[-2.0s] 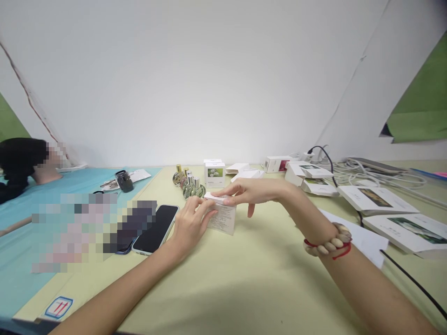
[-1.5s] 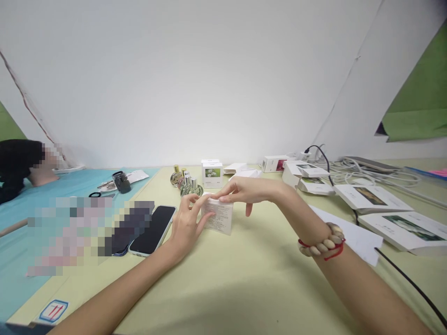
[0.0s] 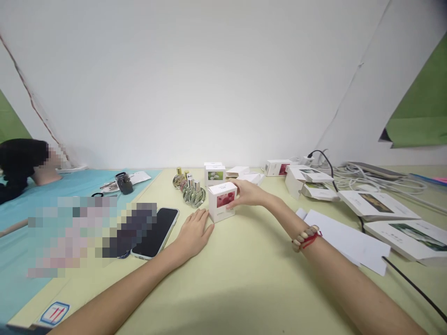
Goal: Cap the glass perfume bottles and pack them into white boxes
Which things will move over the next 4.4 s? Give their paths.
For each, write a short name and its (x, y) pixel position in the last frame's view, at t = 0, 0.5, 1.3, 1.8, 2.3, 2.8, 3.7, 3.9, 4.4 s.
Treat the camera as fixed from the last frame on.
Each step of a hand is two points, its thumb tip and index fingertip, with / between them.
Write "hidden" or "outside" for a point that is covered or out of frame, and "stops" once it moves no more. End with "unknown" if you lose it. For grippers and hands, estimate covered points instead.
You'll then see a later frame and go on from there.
white perfume box with red picture: (223, 201) (222, 186) (219, 187) (218, 188) (220, 186) (218, 181) stops
left hand: (213, 224)/(213, 214) (213, 228)/(212, 215) (212, 228)/(212, 216) (212, 227)/(212, 216) (213, 227)/(212, 216) (213, 228)/(212, 216) (212, 223)/(215, 217) (210, 221)/(213, 216) (201, 217)/(205, 216)
right hand: (229, 208)/(224, 189) (226, 199)/(234, 175) (218, 187)/(221, 173) (213, 178)/(214, 171) (215, 193)/(213, 169) (219, 191)/(228, 169) (222, 201)/(226, 188) (223, 205)/(227, 195) (244, 209)/(245, 200)

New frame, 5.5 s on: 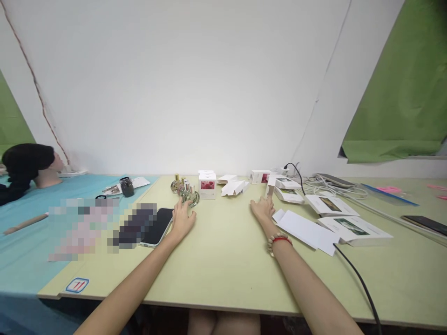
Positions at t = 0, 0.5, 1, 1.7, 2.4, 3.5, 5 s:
plain white carton: (271, 185) (266, 189) (244, 192) (223, 208) (218, 208) (212, 207) (219, 203)
left hand: (192, 213)/(192, 203) (193, 214)/(193, 203) (192, 214)/(193, 207) (194, 216)/(193, 204) (198, 216)/(195, 218) (209, 223)/(212, 219) (228, 213)/(206, 198)
right hand: (253, 201)/(259, 198) (250, 203)/(255, 197) (246, 201)/(243, 197) (219, 214)/(215, 211) (229, 210)/(232, 202) (220, 225)/(220, 205) (226, 204)/(217, 205)

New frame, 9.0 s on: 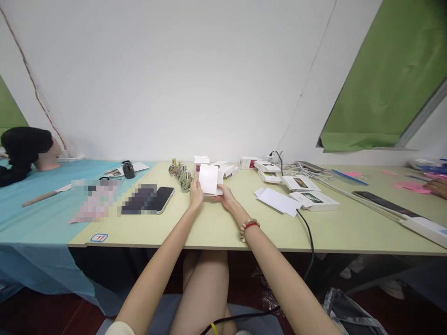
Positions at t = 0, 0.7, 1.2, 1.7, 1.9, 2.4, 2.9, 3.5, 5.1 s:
plain white carton: (210, 181) (208, 182) (208, 181) (212, 183) (214, 181) (215, 181) (212, 186) stops
left hand: (199, 179)/(196, 172) (209, 182)/(201, 177) (215, 186)/(200, 177) (208, 181)/(207, 177) (208, 181)/(208, 177) (208, 179)/(211, 180) (200, 178)/(205, 186) (205, 180)/(201, 180) unknown
right hand: (215, 185)/(212, 183) (216, 180)/(212, 179) (217, 180)/(212, 180) (213, 182)/(212, 178) (212, 184)/(213, 177) (214, 181)/(216, 178) (220, 178)/(223, 177) (219, 179)/(221, 179) (222, 180)/(219, 176)

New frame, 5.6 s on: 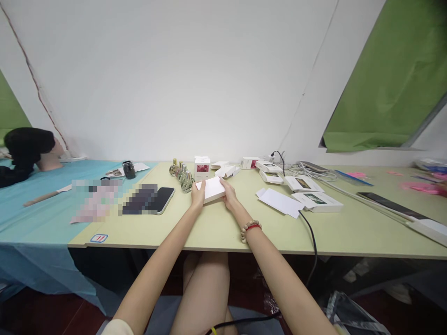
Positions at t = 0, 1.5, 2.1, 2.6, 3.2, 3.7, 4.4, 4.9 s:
left hand: (204, 181)/(202, 184) (213, 184)/(209, 183) (201, 181)/(201, 186) (201, 182)/(201, 187) (198, 182)/(199, 186) (201, 178)/(210, 185) (198, 179)/(201, 183) (211, 183)/(209, 181)

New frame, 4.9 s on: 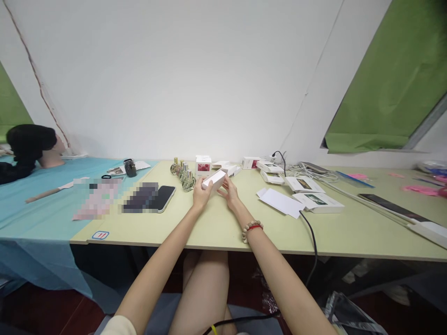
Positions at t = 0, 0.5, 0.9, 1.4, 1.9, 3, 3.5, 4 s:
plain white carton: (214, 181) (216, 183) (217, 183) (218, 183) (220, 188) (219, 189) (218, 191) (213, 191)
right hand: (226, 177)/(222, 177) (224, 178)/(220, 177) (227, 178)/(221, 178) (227, 177)/(223, 177) (225, 178)/(224, 178) (229, 179)/(221, 181) (228, 176)/(229, 176) (228, 172)/(231, 171)

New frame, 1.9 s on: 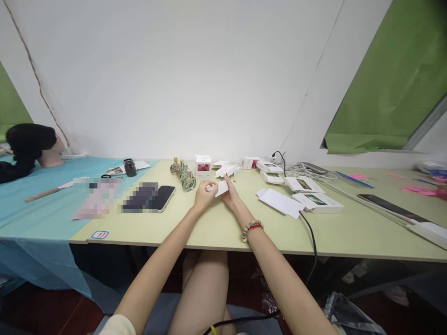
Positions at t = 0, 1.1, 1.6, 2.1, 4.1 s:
white folded cardboard insert: (228, 169) (228, 169) (228, 169) (228, 166) (239, 166)
left hand: (216, 185)/(216, 185) (210, 187)/(213, 187) (208, 182)/(214, 187) stops
right hand: (224, 178)/(223, 178) (229, 179)/(221, 181) (227, 176)/(228, 176) (227, 172)/(231, 171) (241, 151)/(239, 157)

